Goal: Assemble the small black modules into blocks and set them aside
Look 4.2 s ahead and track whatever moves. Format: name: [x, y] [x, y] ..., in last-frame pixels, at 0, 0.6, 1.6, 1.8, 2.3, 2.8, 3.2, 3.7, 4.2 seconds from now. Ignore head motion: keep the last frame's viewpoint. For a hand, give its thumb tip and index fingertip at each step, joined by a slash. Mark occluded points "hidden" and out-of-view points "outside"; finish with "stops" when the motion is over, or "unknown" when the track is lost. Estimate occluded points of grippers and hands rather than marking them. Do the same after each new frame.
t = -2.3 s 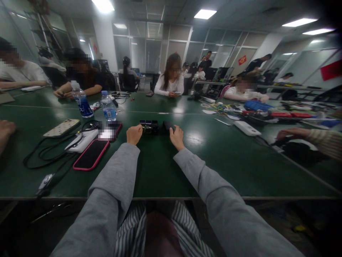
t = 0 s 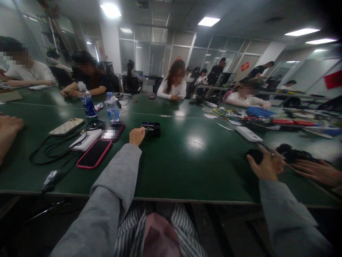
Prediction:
black plastic case: [254, 157] [262, 161] stops
right hand: [245, 154]/[255, 143] [155, 141]/[154, 130] [158, 139]/[158, 130] unknown

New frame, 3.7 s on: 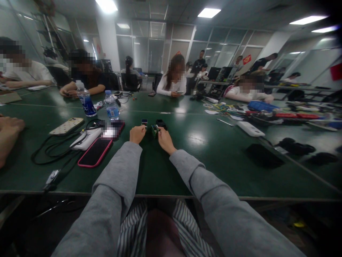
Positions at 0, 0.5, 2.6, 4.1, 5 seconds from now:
green circuit board module: [156, 129] [156, 130] [272, 149] [176, 124] [176, 124]
right hand: [159, 132]/[157, 128] [158, 133]/[158, 127] [266, 149]/[277, 145] [161, 134]/[161, 124] [162, 135]/[159, 129]

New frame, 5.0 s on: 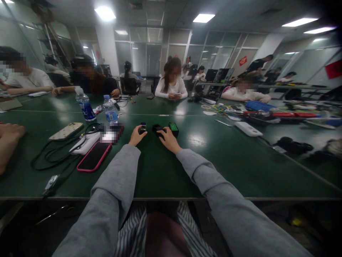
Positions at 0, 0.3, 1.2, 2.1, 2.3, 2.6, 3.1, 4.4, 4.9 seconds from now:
black plastic case: [174, 131] [174, 131] [174, 131] [172, 124] stops
black plastic case: [158, 129] [158, 130] [159, 129] [160, 131] [157, 130] [158, 131] [162, 132] [165, 136] [198, 143]
right hand: [160, 137]/[158, 131] [162, 133]/[161, 129] [163, 131]/[166, 131] [171, 130]/[172, 124] [160, 137]/[159, 129] [160, 138]/[159, 133] [161, 137]/[165, 127] [166, 143]/[168, 133] unknown

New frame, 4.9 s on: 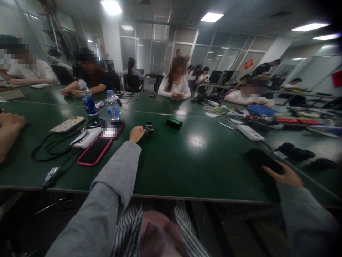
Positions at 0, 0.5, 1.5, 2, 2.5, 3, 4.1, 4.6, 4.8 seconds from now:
black plastic case: [195, 142] [269, 163] stops
green circuit board module: [150, 128] [150, 128] [155, 128] [156, 128] [157, 128] [159, 127] [160, 132] [239, 155] [277, 152]

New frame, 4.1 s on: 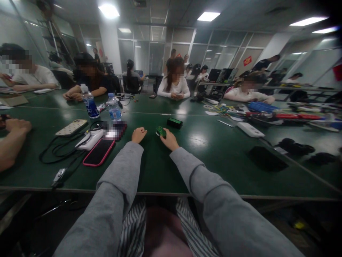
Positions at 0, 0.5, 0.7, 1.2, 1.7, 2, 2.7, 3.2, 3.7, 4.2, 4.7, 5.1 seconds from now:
black plastic case: [268, 159] [268, 159] [268, 159] [268, 159] [259, 162] [238, 149] [156, 137] stops
green circuit board module: [161, 132] [238, 152] [275, 148] [271, 151] [267, 154] [242, 144] [156, 133] stops
left hand: [146, 131]/[141, 134] [146, 131]/[141, 134] [146, 131]/[141, 135] [146, 132]/[142, 135] [147, 132]/[142, 135] [147, 132]/[142, 135] [150, 129]/[147, 135] [150, 131]/[149, 131] [150, 131]/[150, 130] [153, 131]/[150, 131] [152, 131]/[151, 130] [151, 129]/[150, 127]
right hand: [162, 138]/[163, 130] [237, 156]/[243, 147] [265, 149]/[281, 145] unknown

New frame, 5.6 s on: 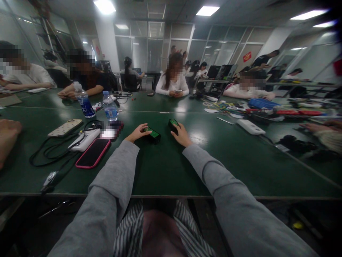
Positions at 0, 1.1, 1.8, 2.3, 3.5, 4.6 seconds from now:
black plastic case: [173, 126] [158, 134] [157, 133] [157, 132] [167, 129] [167, 129]
black plastic case: [152, 136] [150, 136] [150, 135] [150, 135] [158, 130] [159, 130]
green circuit board module: [174, 123] [156, 130] [155, 129] [156, 129] [166, 125] [167, 125]
green circuit board module: [153, 133] [150, 133] [150, 132] [151, 132] [159, 127] [159, 126]
left hand: [151, 132]/[148, 123] [150, 137]/[149, 125] [150, 137]/[150, 125] [150, 136]/[149, 125] [151, 135]/[150, 127] [154, 133]/[159, 130]
right hand: [171, 132]/[174, 125] [165, 130]/[164, 132] [158, 139]/[158, 137] [156, 142]/[158, 138] [160, 137]/[161, 134] [165, 135]/[165, 128]

